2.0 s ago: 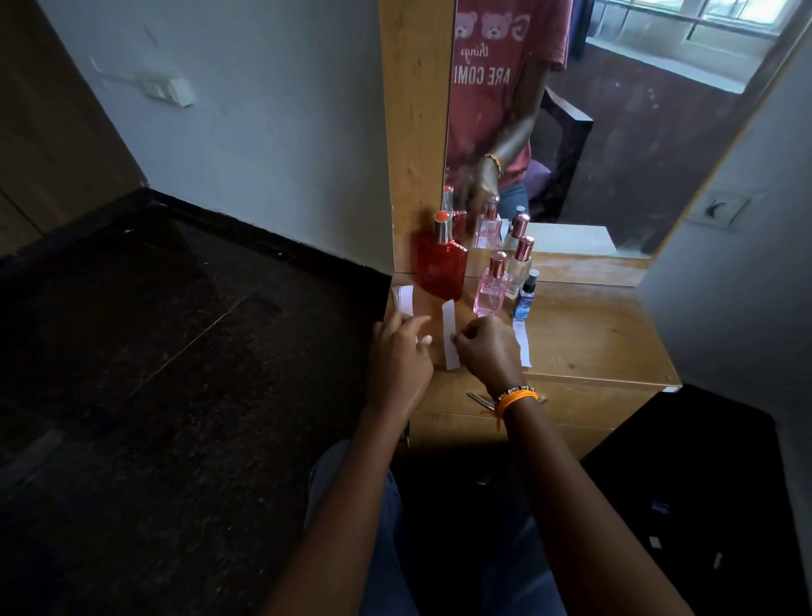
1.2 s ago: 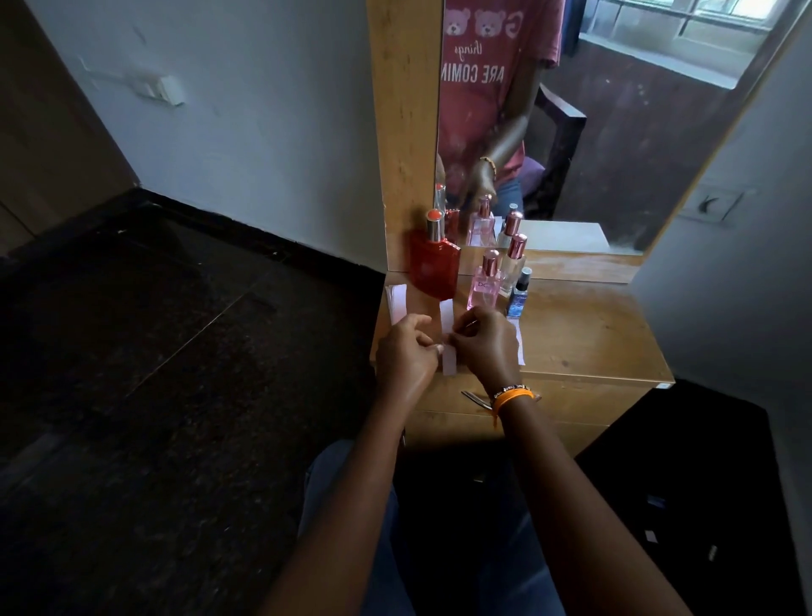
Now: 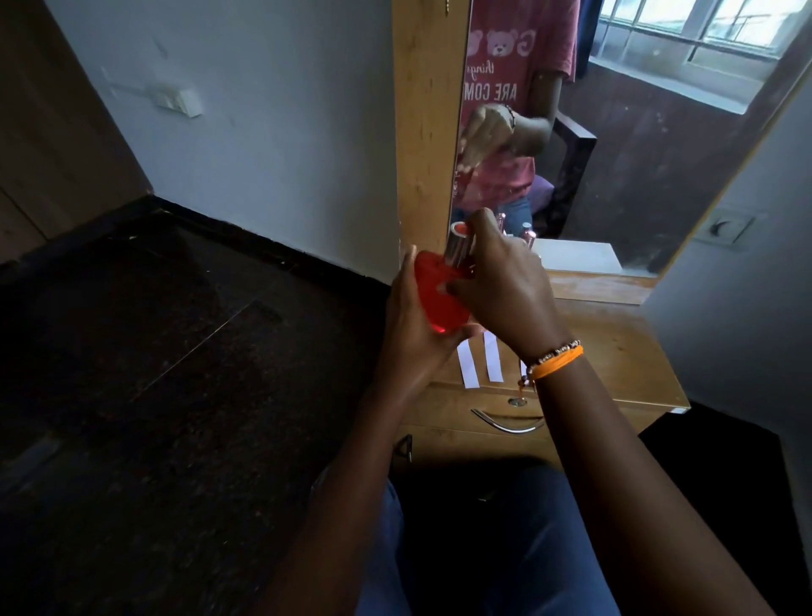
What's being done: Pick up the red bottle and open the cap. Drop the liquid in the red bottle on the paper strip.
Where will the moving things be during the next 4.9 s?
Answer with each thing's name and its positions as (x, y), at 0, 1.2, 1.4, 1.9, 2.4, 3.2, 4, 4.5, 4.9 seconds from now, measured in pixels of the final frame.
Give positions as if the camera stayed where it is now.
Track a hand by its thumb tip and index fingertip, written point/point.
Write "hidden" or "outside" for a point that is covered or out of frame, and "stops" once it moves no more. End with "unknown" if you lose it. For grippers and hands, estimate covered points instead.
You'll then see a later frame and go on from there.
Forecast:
red perfume bottle: (439, 292) (425, 332) (433, 356) (405, 347) (423, 343) (532, 388) (526, 395) (514, 375) (516, 370)
silver cap with red top: (458, 244) (436, 276) (463, 286) hidden hidden (436, 302) stops
left hand: (483, 323)/(414, 249) (457, 358)/(423, 297) (458, 377)/(455, 333) (435, 364)/(405, 309) (459, 367)/(418, 304) (466, 336)/(459, 322) (478, 342)/(479, 336) (489, 355)/(477, 347) (477, 350)/(475, 339)
right hand: (449, 271)/(466, 232) (420, 253)/(424, 248) (446, 227)/(469, 243) (444, 295)/(434, 276) (459, 300)/(453, 303) (536, 366)/(536, 346) (506, 385)/(529, 319) (493, 388)/(498, 321) (497, 383)/(504, 316)

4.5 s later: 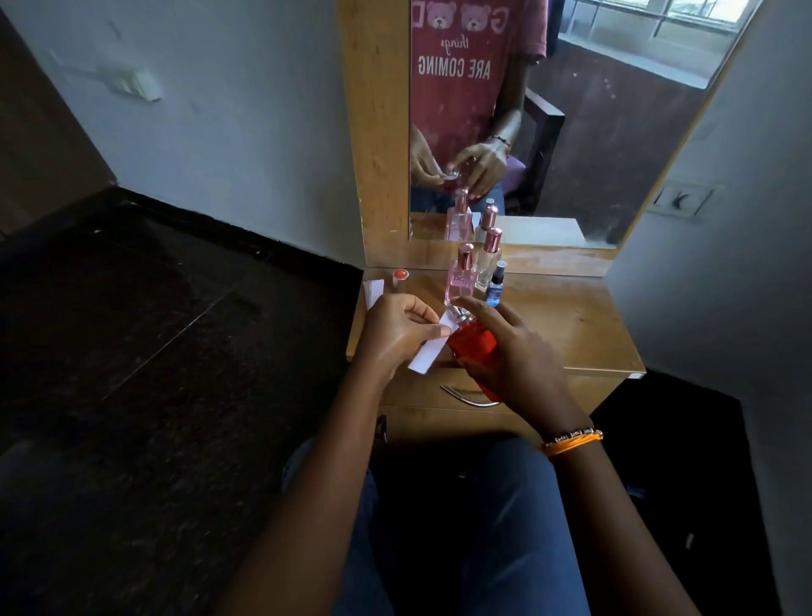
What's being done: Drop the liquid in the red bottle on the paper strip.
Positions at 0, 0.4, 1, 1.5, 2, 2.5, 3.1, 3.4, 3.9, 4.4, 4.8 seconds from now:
red perfume bottle: (475, 348) (478, 343) (489, 345) (572, 358) (566, 360) (567, 361) (410, 327) (378, 323) (398, 318) (418, 324) (445, 318)
silver cap with red top: (401, 279) (401, 279) (401, 279) (401, 279) (401, 279) (401, 279) (401, 279) (405, 272) (412, 255) (422, 268) (452, 257)
white paper strip: (434, 342) (431, 341) (439, 342) (519, 327) (524, 329) (522, 335) stops
left hand: (450, 329)/(437, 321) (439, 325)/(436, 315) (448, 329)/(442, 322) (514, 316)/(520, 311) (518, 331)/(519, 320) (514, 319)/(525, 292) (397, 316)/(401, 299) (364, 312)/(364, 294) (389, 303)/(392, 291) (405, 309)/(402, 295) (432, 305)/(437, 288)
right hand: (454, 361)/(457, 295) (459, 356)/(464, 290) (470, 348)/(481, 284) (547, 346)/(578, 290) (540, 346)/(574, 288) (542, 346)/(577, 289) (450, 271)/(425, 250) (400, 276)/(401, 278) (423, 260)/(404, 240) (429, 264)/(414, 249) (449, 294)/(453, 269)

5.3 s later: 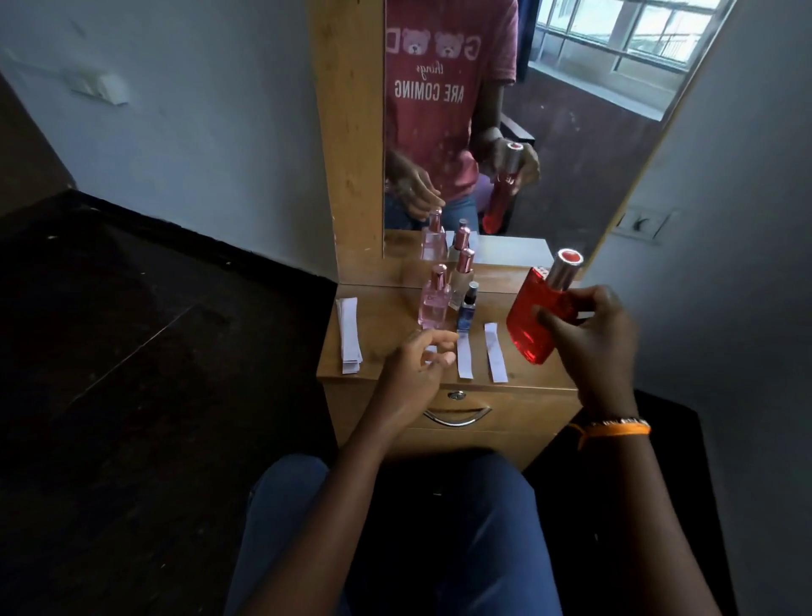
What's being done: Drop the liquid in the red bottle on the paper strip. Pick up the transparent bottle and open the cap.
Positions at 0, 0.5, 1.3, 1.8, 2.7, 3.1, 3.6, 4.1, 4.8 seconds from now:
red perfume bottle: (539, 315) (504, 306) (490, 306) stops
silver cap with red top: (563, 269) (517, 266) stops
white paper strip: hidden hidden hidden hidden (352, 325) (356, 327) (356, 321) (355, 320) (366, 302)
left hand: (448, 352)/(460, 334) (440, 351)/(455, 342) (324, 350)/(320, 326) (338, 356)/(344, 329) (346, 358)/(341, 327) (349, 356)/(345, 324) (346, 357)/(339, 318) (346, 358)/(346, 326) (334, 349)/(341, 320)
right hand: (537, 309)/(558, 296) (493, 293)/(517, 292) (373, 346)/(368, 338) (352, 331)/(364, 326) (350, 328)/(358, 328) (353, 331)/(364, 327) (360, 329)/(365, 326) (359, 323)/(363, 326) (367, 309)/(367, 315)

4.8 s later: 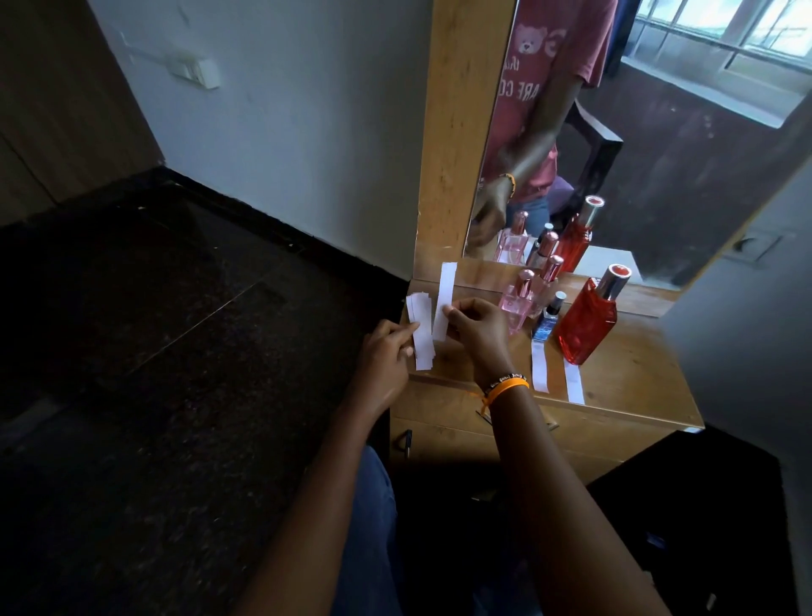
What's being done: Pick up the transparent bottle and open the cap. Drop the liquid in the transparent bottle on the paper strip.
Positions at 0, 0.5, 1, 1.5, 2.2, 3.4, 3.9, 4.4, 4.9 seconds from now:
white paper strip: (444, 301) (474, 338) (487, 341) (479, 330) (461, 334) (471, 344) (490, 358) (490, 357) (481, 363)
transparent perfume bottle: (542, 295) (541, 285) (541, 275) (540, 264) (469, 348) (521, 361) (516, 350) stops
rose-gold cap: (552, 268) (552, 268) (562, 253) (575, 233) (533, 314) (491, 352) stops
left hand: (407, 344)/(416, 316) (479, 323)/(477, 328) (494, 326)/(490, 333) (484, 319)/(495, 315) (493, 347)/(479, 337) (473, 328)/(475, 301) (491, 351)/(489, 326) (493, 354)/(489, 327) (483, 362)/(482, 339)
right hand: (444, 309)/(444, 315) (520, 299)/(517, 295) (551, 259)/(544, 255) (570, 239)/(578, 213) (523, 317)/(521, 303) (523, 330)/(510, 326) (499, 355)/(504, 307) (500, 360)/(503, 313) (489, 357)/(499, 317)

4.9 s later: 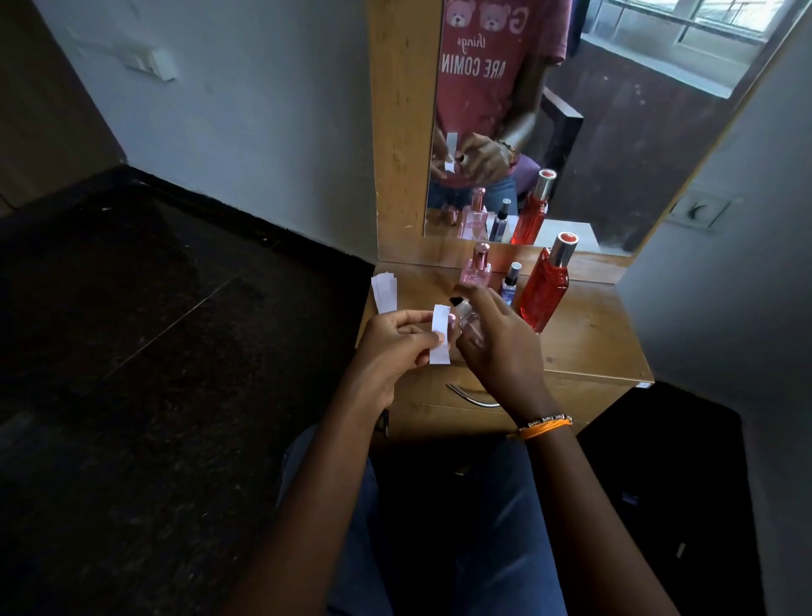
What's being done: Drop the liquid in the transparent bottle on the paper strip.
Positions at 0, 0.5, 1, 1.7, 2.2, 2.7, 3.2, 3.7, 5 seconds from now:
white paper strip: (440, 334) (432, 338) (428, 337) (582, 368) (576, 347) (576, 339) stops
transparent perfume bottle: (472, 325) (477, 321) (470, 318) (651, 385) (644, 385) (629, 385) (559, 377) (568, 369) (585, 302)
rose-gold cap: (452, 321) (452, 321) (448, 322) (613, 366) (609, 364) (589, 362) (554, 325) (572, 339) (606, 274)
left hand: (441, 333)/(441, 311) (436, 331)/(430, 318) (429, 326)/(423, 323) (575, 358)/(581, 354) (578, 347)/(576, 333) (598, 363)/(597, 348) (554, 305)/(551, 318) (532, 320)/(550, 333) (503, 341)/(515, 327)
right hand: (448, 328)/(455, 288) (454, 317)/(466, 279) (450, 317)/(468, 288) (604, 368)/(655, 350) (598, 366)/(648, 348) (583, 372)/(631, 344) (529, 374)/(570, 329) (538, 347)/(557, 318) (580, 306)/(588, 283)

